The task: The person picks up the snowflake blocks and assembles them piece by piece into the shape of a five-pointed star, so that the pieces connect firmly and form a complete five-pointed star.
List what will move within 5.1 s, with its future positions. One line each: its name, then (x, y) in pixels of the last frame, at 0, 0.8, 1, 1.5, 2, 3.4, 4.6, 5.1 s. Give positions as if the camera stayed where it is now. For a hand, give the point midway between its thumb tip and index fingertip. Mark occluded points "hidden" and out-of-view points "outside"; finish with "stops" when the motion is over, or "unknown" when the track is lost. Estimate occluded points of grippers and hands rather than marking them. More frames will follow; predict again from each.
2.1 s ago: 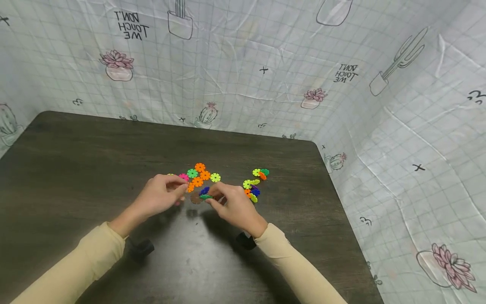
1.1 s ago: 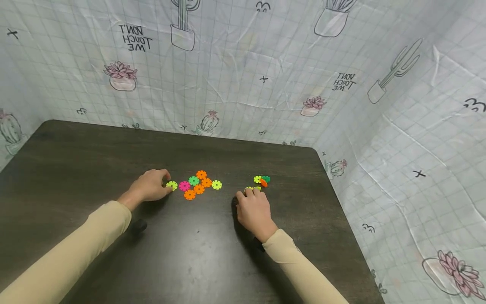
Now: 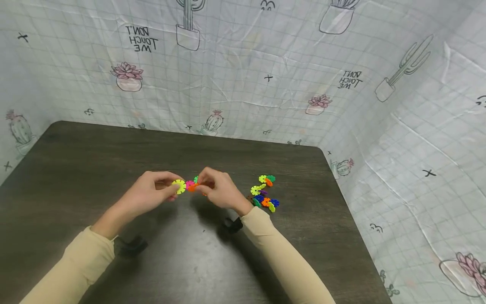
yellow snowflake block: (178, 186) (188, 188) (190, 190) (188, 188) (190, 188) (185, 193) (175, 179) (178, 176)
orange snowflake block: (193, 187) (202, 181) (199, 181) (199, 183) (200, 183) (194, 189) (186, 178) (188, 172)
orange snowflake block: (205, 189) (205, 189) (205, 189) (205, 189) (205, 189) hidden (205, 188) (191, 182)
left hand: (191, 186) (201, 188) (202, 189) (200, 186) (202, 185) (198, 188) (188, 176) (190, 173)

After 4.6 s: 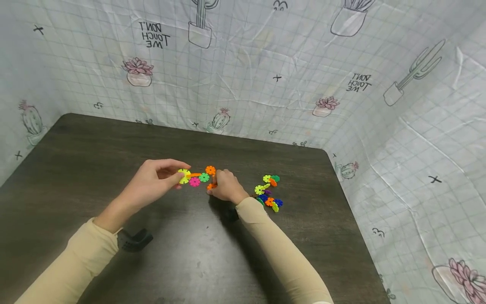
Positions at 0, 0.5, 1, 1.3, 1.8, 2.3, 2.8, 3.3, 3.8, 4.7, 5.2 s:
yellow snowflake block: (184, 176) (186, 173) (185, 169) (189, 172) (189, 177) (188, 180) (187, 183) (179, 173) (173, 172) (180, 169) (182, 169)
orange snowflake block: (211, 186) (200, 179) (202, 178) (201, 177) (199, 182) (198, 186) (196, 189) (188, 180) (181, 181) (188, 179) (193, 176)
yellow snowflake block: (229, 181) (229, 181) (229, 181) (229, 181) (229, 181) (229, 181) (229, 181) (229, 181) (226, 181) (222, 180) (210, 179)
right hand: (219, 189) (209, 181) (211, 181) (210, 181) (207, 186) (207, 187) (204, 188) (204, 187) (236, 180) (230, 180) (219, 179)

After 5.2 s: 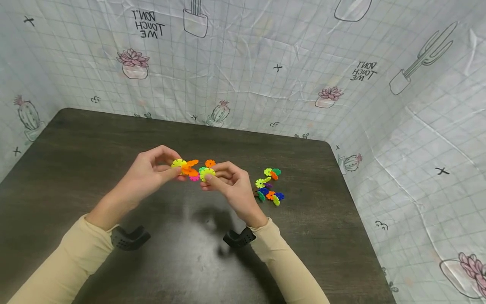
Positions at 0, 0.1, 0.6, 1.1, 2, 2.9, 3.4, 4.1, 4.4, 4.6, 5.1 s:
yellow snowflake block: (179, 165) (181, 165) (182, 170) (184, 170) (183, 163) (187, 170) (188, 178) (193, 173) (193, 167) (194, 168) (196, 172)
orange snowflake block: (191, 163) (193, 164) (194, 164) (197, 165) (196, 158) (200, 165) (198, 180) (205, 165) (206, 165) (207, 168) (206, 170)
orange snowflake block: (190, 171) (191, 172) (195, 173) (196, 175) (195, 168) (197, 175) (198, 183) (205, 173) (205, 171) (204, 176) (204, 179)
yellow snowflake block: (207, 175) (206, 175) (208, 176) (209, 178) (220, 176) (210, 177) (209, 182) (215, 174) (218, 170) stops
left hand: (193, 166) (193, 166) (197, 168) (202, 169) (201, 163) (204, 169) (203, 177) (208, 176) (206, 172) (205, 174) (207, 168)
right hand: (217, 174) (216, 175) (217, 176) (218, 179) (227, 175) (220, 176) (217, 181) (227, 172) stops

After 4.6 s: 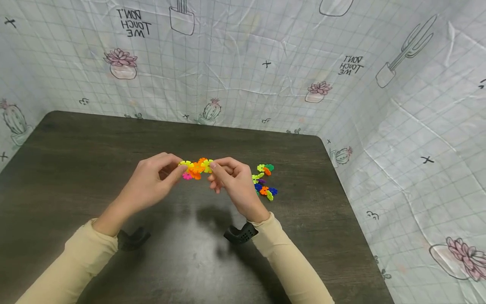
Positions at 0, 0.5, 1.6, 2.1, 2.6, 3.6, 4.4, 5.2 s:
brown, blue and green snowflake block cluster: (258, 188) (258, 188) (258, 188) (258, 188) (250, 185) (221, 158) (213, 161) (215, 156)
yellow snowflake block: (185, 165) (188, 169) (175, 164) (163, 167) (165, 159) (183, 160) (183, 157) (178, 154)
orange snowflake block: (198, 165) (197, 168) (186, 168) (175, 171) (174, 168) (193, 169) (192, 167) (189, 161)
orange snowflake block: (195, 173) (195, 176) (182, 173) (169, 176) (167, 172) (185, 172) (185, 170) (181, 165)
yellow snowflake block: (207, 165) (206, 166) (197, 171) (185, 176) (184, 174) (202, 174) (201, 172) (199, 165)
left hand: (196, 171) (198, 165) (202, 164) (190, 165) (190, 167) (208, 169) (206, 167) (204, 163)
right hand: (219, 166) (218, 166) (210, 175) (260, 176) (256, 187) (230, 153) (220, 159) (221, 158)

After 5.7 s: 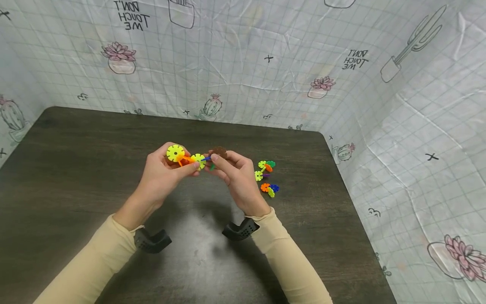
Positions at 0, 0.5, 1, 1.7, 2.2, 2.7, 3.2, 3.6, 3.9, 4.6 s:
brown, blue and green snowflake block cluster: (214, 158) (214, 160) (218, 160) (216, 159) (209, 153) (200, 145) (202, 147) (205, 141) stops
yellow snowflake block: (175, 153) (176, 156) (180, 159) (178, 159) (168, 158) (157, 153) (159, 151) (164, 150) (163, 150) (165, 156)
orange snowflake block: (188, 159) (187, 162) (192, 164) (191, 162) (181, 160) (172, 153) (173, 154) (177, 151) (177, 148) (179, 153)
orange snowflake block: (181, 163) (181, 167) (189, 173) (189, 171) (179, 169) (171, 164) (171, 162) (176, 160) (178, 159) (180, 164)
yellow snowflake block: (197, 161) (198, 163) (202, 166) (202, 163) (192, 161) (184, 153) (185, 155) (189, 150) (189, 146) (191, 151)
orange snowflake block: (211, 166) (211, 166) (211, 166) (211, 166) (211, 166) (210, 165) (208, 166) (194, 167) (187, 166) (186, 170)
left hand: (203, 160) (205, 164) (203, 161) (201, 163) (192, 161) (181, 153) (179, 151) (182, 148) (183, 148) (186, 155)
right hand: (219, 156) (220, 158) (225, 158) (224, 155) (231, 148) (222, 165) (219, 166) (205, 167) (200, 167) (199, 171)

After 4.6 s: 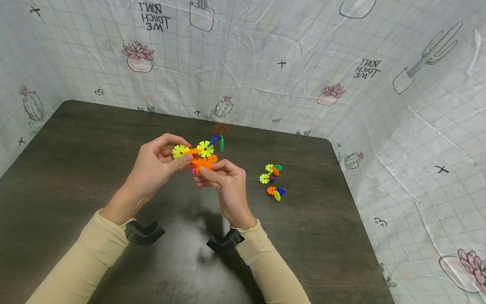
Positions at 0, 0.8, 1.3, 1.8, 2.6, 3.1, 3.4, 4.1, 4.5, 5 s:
brown, blue and green snowflake block cluster: (219, 137) (220, 147) (222, 149) (224, 146) (214, 141) (216, 142) (215, 141) (218, 141) (217, 135) (216, 128)
yellow snowflake block: (181, 152) (182, 156) (183, 157) (185, 154) (175, 152) (175, 152) (174, 151) (179, 148) (178, 145) (177, 140)
orange snowflake block: (194, 150) (195, 157) (196, 158) (198, 155) (187, 153) (189, 152) (187, 151) (191, 149) (191, 146) (189, 141)
orange snowflake block: (194, 161) (194, 168) (194, 168) (195, 162) (186, 160) (187, 160) (186, 160) (190, 158) (189, 153) (188, 150)
yellow snowflake block: (205, 149) (206, 157) (207, 158) (209, 155) (198, 152) (201, 152) (199, 151) (203, 149) (202, 144) (201, 138)
orange snowflake block: (203, 166) (202, 172) (202, 172) (206, 167) (198, 167) (197, 168) (196, 167) (199, 164) (200, 159) (200, 154)
yellow and purple snowflake block cluster: (267, 177) (267, 177) (267, 177) (267, 177) (267, 177) (267, 177) (267, 177) (258, 176) (234, 156) (226, 161)
left hand: (200, 153) (204, 159) (206, 159) (210, 160) (201, 160) (199, 160) (198, 160) (204, 155) (204, 153) (201, 147)
right hand: (212, 169) (211, 175) (209, 175) (209, 173) (224, 172) (264, 168) (272, 175) (265, 173) (243, 158) (235, 167)

